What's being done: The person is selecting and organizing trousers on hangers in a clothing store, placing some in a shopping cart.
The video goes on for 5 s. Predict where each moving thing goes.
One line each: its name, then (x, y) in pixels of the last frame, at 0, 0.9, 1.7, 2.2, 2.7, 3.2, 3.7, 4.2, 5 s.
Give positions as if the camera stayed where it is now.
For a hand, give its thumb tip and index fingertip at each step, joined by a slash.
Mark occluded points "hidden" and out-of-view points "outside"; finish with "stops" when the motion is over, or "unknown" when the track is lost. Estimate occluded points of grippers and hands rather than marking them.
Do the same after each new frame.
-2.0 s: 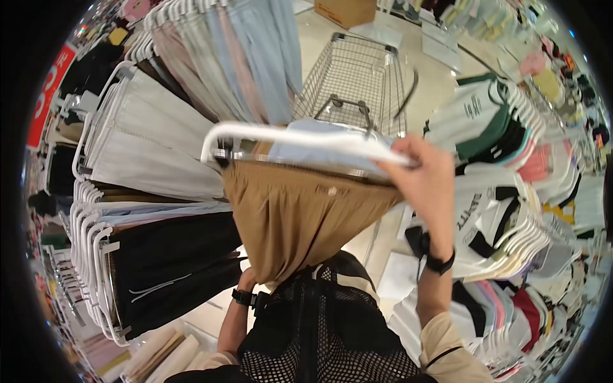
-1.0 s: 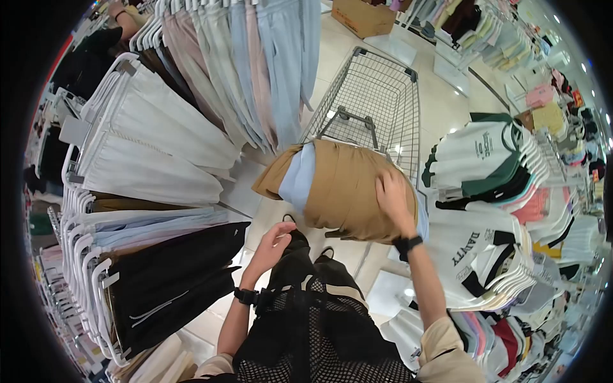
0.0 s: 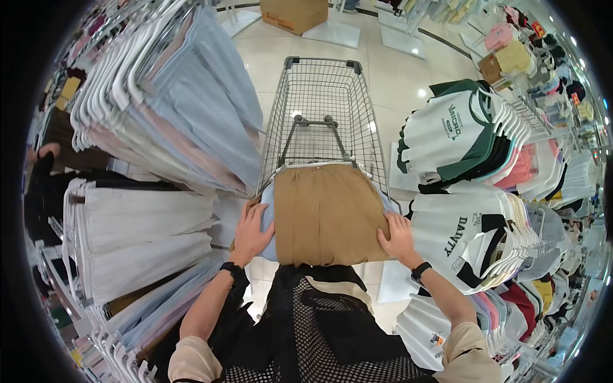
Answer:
white drawstring trousers on white hanger: (144, 239) (144, 239) (144, 239) (144, 239) (144, 239) (144, 239) (144, 239) (138, 232) (175, 227)
left hand: (274, 224)/(265, 204) (283, 216)/(274, 198) (278, 219)/(272, 205) (279, 220)/(273, 207) (268, 262)/(266, 238) (260, 254)/(256, 239) (238, 280)/(234, 266) (225, 292)/(226, 282) (211, 296)/(209, 286)
right hand: (381, 232)/(387, 215) (385, 227)/(392, 213) (394, 234)/(401, 224) (344, 285)/(350, 286) (359, 289)/(366, 291) (316, 306)/(323, 304) (143, 269)/(133, 256) (72, 242)/(62, 236) (140, 239)/(129, 237)

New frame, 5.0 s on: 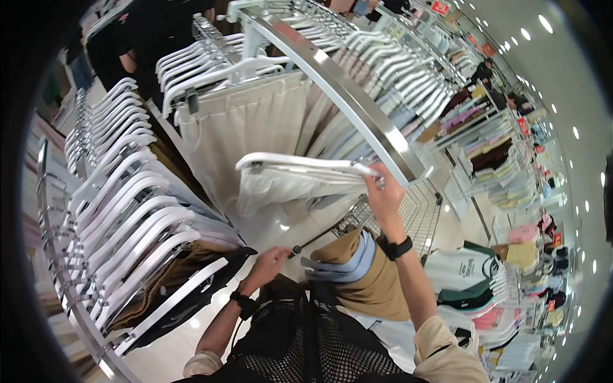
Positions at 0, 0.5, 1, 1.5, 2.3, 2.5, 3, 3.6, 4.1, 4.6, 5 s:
white drawstring trousers on white hanger: (297, 182) (273, 248) (343, 290) (407, 322) (404, 275) (398, 265) (376, 270) (375, 269) (378, 269) (371, 271) (371, 271)
left hand: (283, 258)/(288, 249) (277, 256)/(275, 245) (343, 325)/(342, 307) (355, 332)/(352, 324) (371, 279)/(368, 272) (361, 264)/(356, 259) (361, 252)/(359, 244) (360, 247)/(360, 235) (357, 247)/(359, 234) (354, 246)/(355, 237) (334, 262)/(336, 251)
right hand: (365, 177)/(371, 169) (371, 287)/(383, 287) (442, 334)/(452, 332) (467, 337)/(472, 337) (473, 267)/(478, 267) (460, 247)/(466, 247) (406, 258)/(408, 256) (409, 290)/(413, 283) (409, 290)/(415, 283) (409, 290)/(415, 283) (393, 265)/(398, 252)

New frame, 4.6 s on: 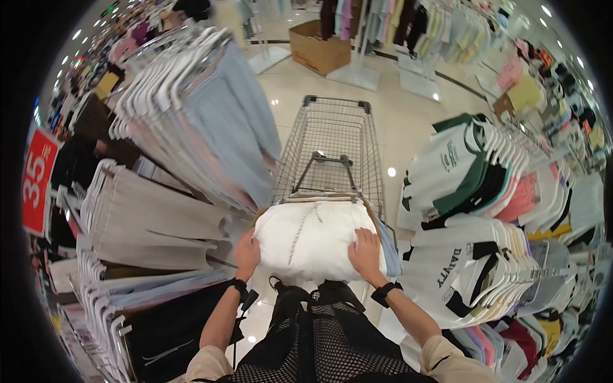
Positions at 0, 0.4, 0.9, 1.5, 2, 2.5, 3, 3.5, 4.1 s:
cream trousers on white hanger: (155, 222) (155, 222) (155, 222) (144, 210) (191, 212) (250, 285) (301, 297) (339, 287) (316, 243)
left hand: (254, 240)/(252, 229) (235, 269)/(233, 257) (211, 298)/(211, 290) (227, 300)/(229, 296) (229, 299)/(229, 294) (199, 288)/(192, 274) (256, 323)/(263, 313) (289, 313)/(288, 306) (251, 291)/(248, 288)
right hand: (354, 243)/(358, 231) (289, 238)/(281, 223) (104, 215)/(92, 191) (88, 204)/(87, 193) (163, 202)/(169, 197) (207, 318)/(200, 309) (278, 318)/(281, 319) (402, 321)/(415, 321) (352, 200)/(373, 184)

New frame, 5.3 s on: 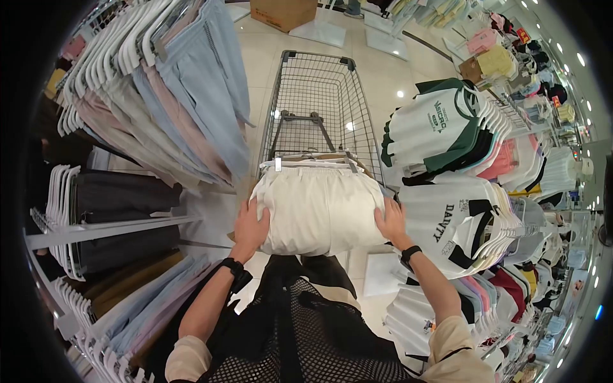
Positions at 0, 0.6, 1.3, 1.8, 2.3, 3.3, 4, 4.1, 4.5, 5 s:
cream trousers on white hanger: (321, 209) (319, 208) (319, 208) (319, 208) (319, 208) (314, 210) (323, 239) (318, 260) (220, 268) (127, 260)
left hand: (266, 210)/(255, 198) (262, 209)/(257, 201) (260, 208)/(256, 198) (259, 209)/(255, 199) (259, 210)/(256, 200) (258, 208)/(253, 200) (279, 252)/(256, 229) (284, 271)/(274, 251) (253, 302)/(245, 284) (205, 294)/(202, 292)
right hand: (377, 209)/(384, 198) (377, 209)/(383, 196) (378, 208)/(384, 197) (378, 208)/(384, 198) (378, 209)/(384, 201) (321, 167)/(324, 165) (337, 203)/(337, 191) (315, 234)/(311, 221) (152, 252)/(142, 235) (52, 245)/(49, 230)

